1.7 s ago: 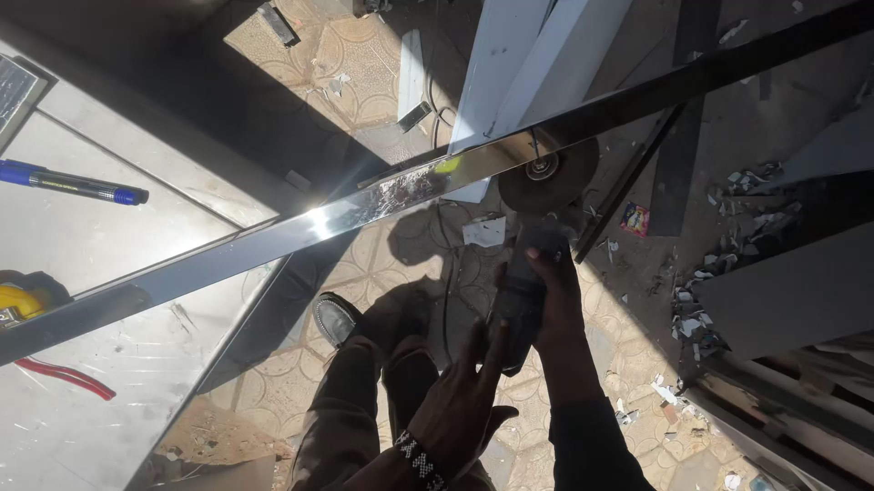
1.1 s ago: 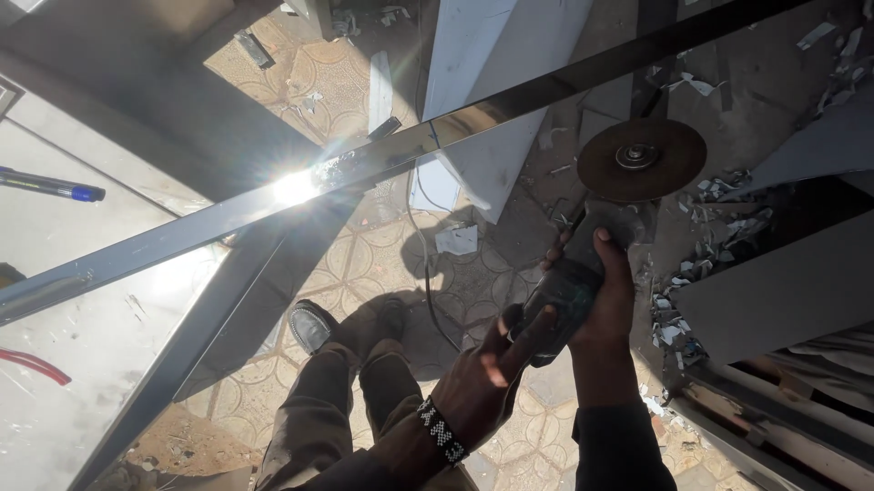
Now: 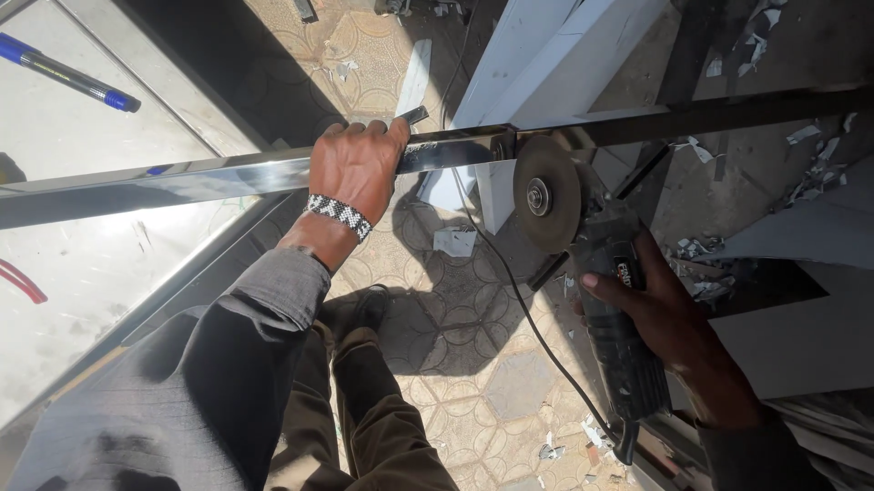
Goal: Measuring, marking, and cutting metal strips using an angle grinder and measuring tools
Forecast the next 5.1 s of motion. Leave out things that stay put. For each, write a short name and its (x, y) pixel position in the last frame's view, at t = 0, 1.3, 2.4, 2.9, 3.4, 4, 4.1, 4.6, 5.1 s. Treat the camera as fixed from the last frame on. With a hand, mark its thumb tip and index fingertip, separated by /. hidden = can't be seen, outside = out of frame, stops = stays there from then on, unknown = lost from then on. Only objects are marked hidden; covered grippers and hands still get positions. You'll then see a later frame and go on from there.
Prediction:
angle grinder: (601, 266) (585, 254) (588, 238) (583, 252) (612, 284) (592, 251) (587, 247) (580, 246) (579, 234)
long shiny metal tube: (417, 153) (418, 151) (414, 153) (412, 153) (417, 131) (418, 134) (412, 136) (404, 136) (400, 137)
left hand: (381, 149)/(391, 143) (390, 138)/(387, 147) (387, 143)/(389, 149) (382, 144)/(387, 149) (383, 150)/(388, 116) (365, 132)/(373, 130) (370, 129)/(374, 130) (363, 134)/(374, 131) (361, 137)/(376, 131)
right hand: (585, 273)/(597, 222) (561, 265)/(576, 231) (564, 249)/(578, 222) (559, 262)/(580, 237) (601, 305)/(618, 237) (576, 262)/(597, 194) (568, 258)/(593, 189) (564, 258)/(592, 185) (562, 242)/(588, 187)

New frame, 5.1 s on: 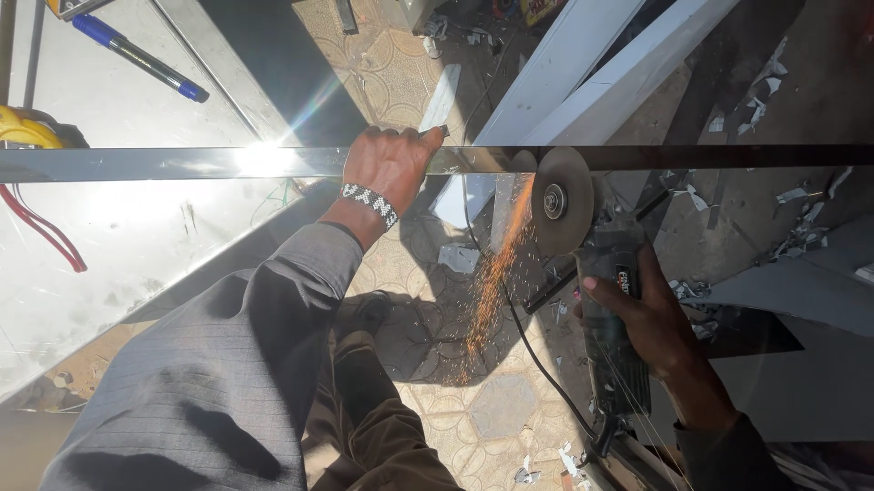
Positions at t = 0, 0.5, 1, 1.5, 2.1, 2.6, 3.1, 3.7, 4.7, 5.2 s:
angle grinder: (604, 269) (605, 255) (605, 255) (603, 258) (604, 250) (641, 285) (600, 288) (597, 274) (596, 246) (592, 254)
left hand: (410, 155)/(424, 152) (407, 161)/(425, 156) (407, 160)/(423, 160) (414, 159)/(424, 162) (408, 167)/(417, 163) (398, 153)/(406, 147) (398, 184)/(407, 152) (393, 168)/(408, 146) (390, 164)/(406, 155) (390, 162)/(405, 158)
right hand: (590, 274)/(614, 227) (586, 261)/(604, 229) (580, 273)/(604, 232) (584, 263)/(606, 227) (590, 253)/(611, 223) (623, 300)/(638, 266) (586, 302)/(605, 254) (590, 288)/(608, 244) (567, 258)/(587, 222) (569, 255)/(590, 227)

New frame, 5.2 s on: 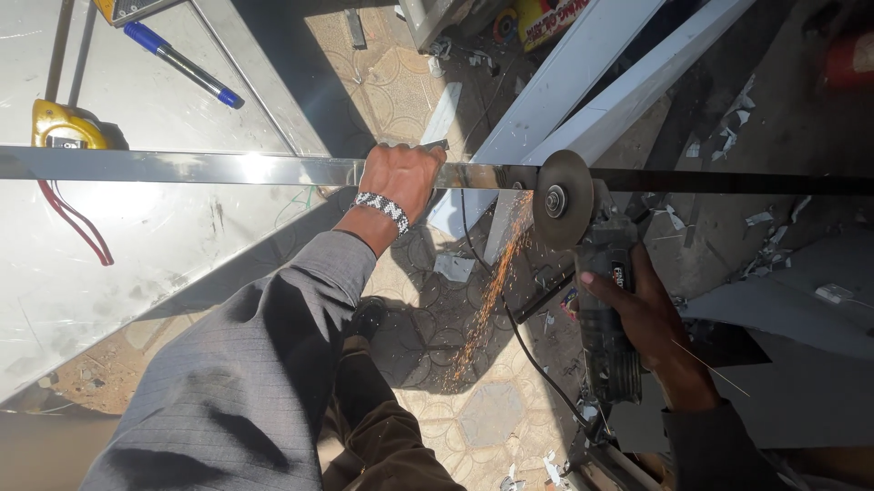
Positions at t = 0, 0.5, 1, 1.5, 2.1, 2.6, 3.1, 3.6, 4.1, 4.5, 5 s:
angle grinder: (601, 263) (601, 259) (606, 243) (629, 302) (596, 290) (602, 269) (598, 272) (604, 242) (600, 259) stops
long shiny metal tube: (448, 175) (449, 175) (449, 177) (458, 170) (452, 175) (442, 175) (439, 177) (440, 177) (440, 177) (440, 177) (253, 170)
left hand: (413, 175)/(426, 172) (414, 175)/(426, 172) (418, 181)/(431, 165) (414, 160)/(422, 162) (408, 173)/(421, 157) (410, 170)/(420, 161) (408, 171)/(421, 163) (408, 173)/(419, 167) (409, 173)/(419, 167) (408, 172)/(420, 166) (431, 199)/(430, 160)
right hand: (583, 264)/(598, 240) (557, 265)/(603, 228) (569, 253)/(602, 208) (616, 320)/(627, 285) (584, 303)/(605, 253) (584, 278)/(597, 245) (578, 277)/(594, 251) (571, 249)/(593, 226) (579, 262)/(593, 238) (567, 264)/(594, 232) (600, 263)/(602, 242)

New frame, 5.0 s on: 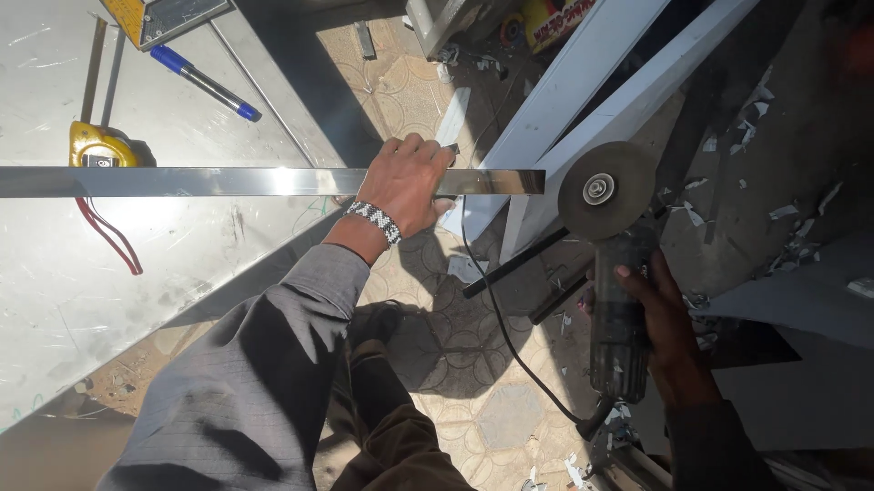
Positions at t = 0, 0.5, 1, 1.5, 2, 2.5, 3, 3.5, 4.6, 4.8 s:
angle grinder: (619, 262) (657, 228) (663, 240) (697, 180) outside outside outside outside outside outside
long shiny metal tube: (273, 181) (319, 184) (319, 184) (319, 184) (319, 184) (57, 177) (157, 202) (157, 202) (188, 186) (286, 188)
blue-capped marker: (205, 83) (205, 83) (205, 83) (205, 83) (205, 83) (196, 80) (188, 77) (213, 85) (268, 176) (380, 175)
yellow tape measure: (102, 147) (102, 147) (102, 147) (102, 147) (102, 147) (102, 147) (102, 147) (102, 147) (131, 96) (182, 92)
left hand: (445, 204)/(443, 166) (592, 369)/(625, 320) (616, 345)/(637, 307) (648, 299)/(616, 248) (599, 22)/outside (159, 9)/(136, 35) outside outside/(25, 31) (176, 69)/(150, 69) (210, 21)/(216, 26)
right hand: (617, 264)/(618, 242) (648, 225)/(644, 209) (655, 233)/(629, 231) (675, 185)/(658, 176) (674, 87)/(683, 25) (514, 191)/(496, 182) (188, 128)/(180, 130) (134, 111)/(169, 91) (283, 208)/(276, 166) (404, 199)/(396, 168)

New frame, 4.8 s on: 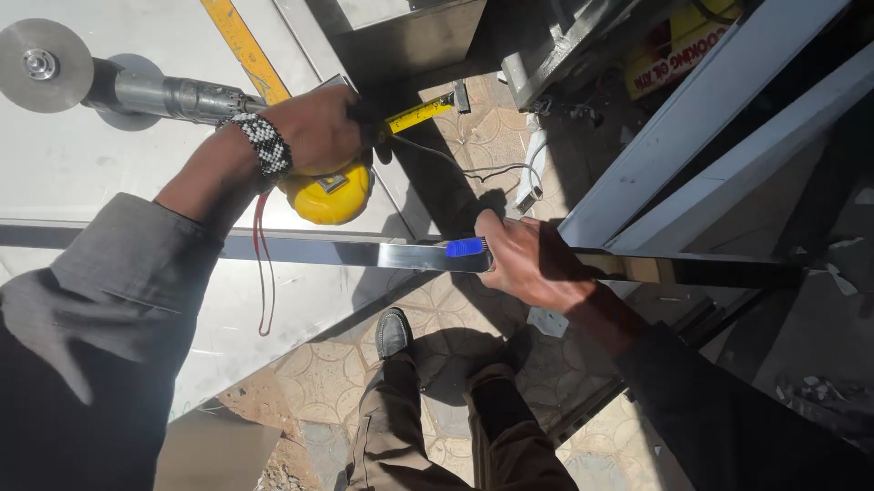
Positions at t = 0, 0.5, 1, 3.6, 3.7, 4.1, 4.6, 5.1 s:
long shiny metal tube: (396, 255) (666, 263) (758, 286) (652, 284) stops
blue-capped marker: (478, 247) outside outside hidden hidden outside outside outside
yellow tape measure: (330, 190) (678, 277) outside (727, 388) (704, 392) (625, 358) hidden hidden
left hand: (357, 131)/(359, 130) (680, 213)/(707, 237) outside (782, 333)/(710, 361) (768, 322)/(694, 347) (697, 307)/(604, 299) (660, 303)/(582, 280) (632, 297)/(581, 273)
right hand: (498, 271)/(494, 247) outside outside unknown

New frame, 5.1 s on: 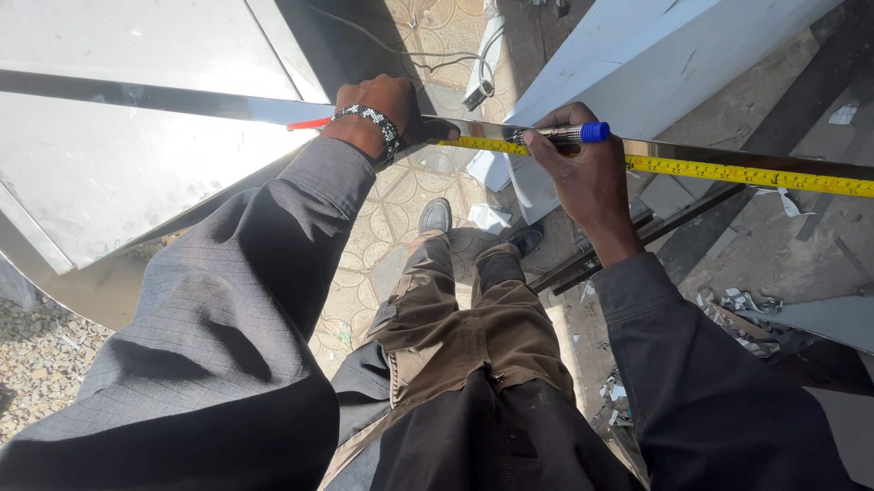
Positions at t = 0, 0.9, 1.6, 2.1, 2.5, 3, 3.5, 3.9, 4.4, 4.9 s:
blue-capped marker: (563, 134) (789, 124) outside (390, 11) outside outside (545, 210) (514, 202) (564, 212) (515, 163)
yellow tape measure: hidden (381, 165) (342, 322) (222, 137) (167, 52) (177, 49) (187, 46) stops
yellow try square: outside outside outside outside outside outside (495, 71) (500, 88) (495, 98) (488, 103)
left hand: (438, 134)/(403, 114) (500, 105)/(456, 159) (394, 225)/(416, 266) (266, 30)/(274, 66) (221, 1)/outside outside (443, 183)/(443, 157) (448, 178)/(479, 154) (426, 168)/(451, 147) (431, 169)/(462, 146)
right hand: (527, 136)/(543, 134) (736, 97)/(739, 100) outside outside outside outside (532, 181)/(546, 186) (496, 169)/(520, 174) (559, 184)/(559, 170) (504, 158)/(519, 145)

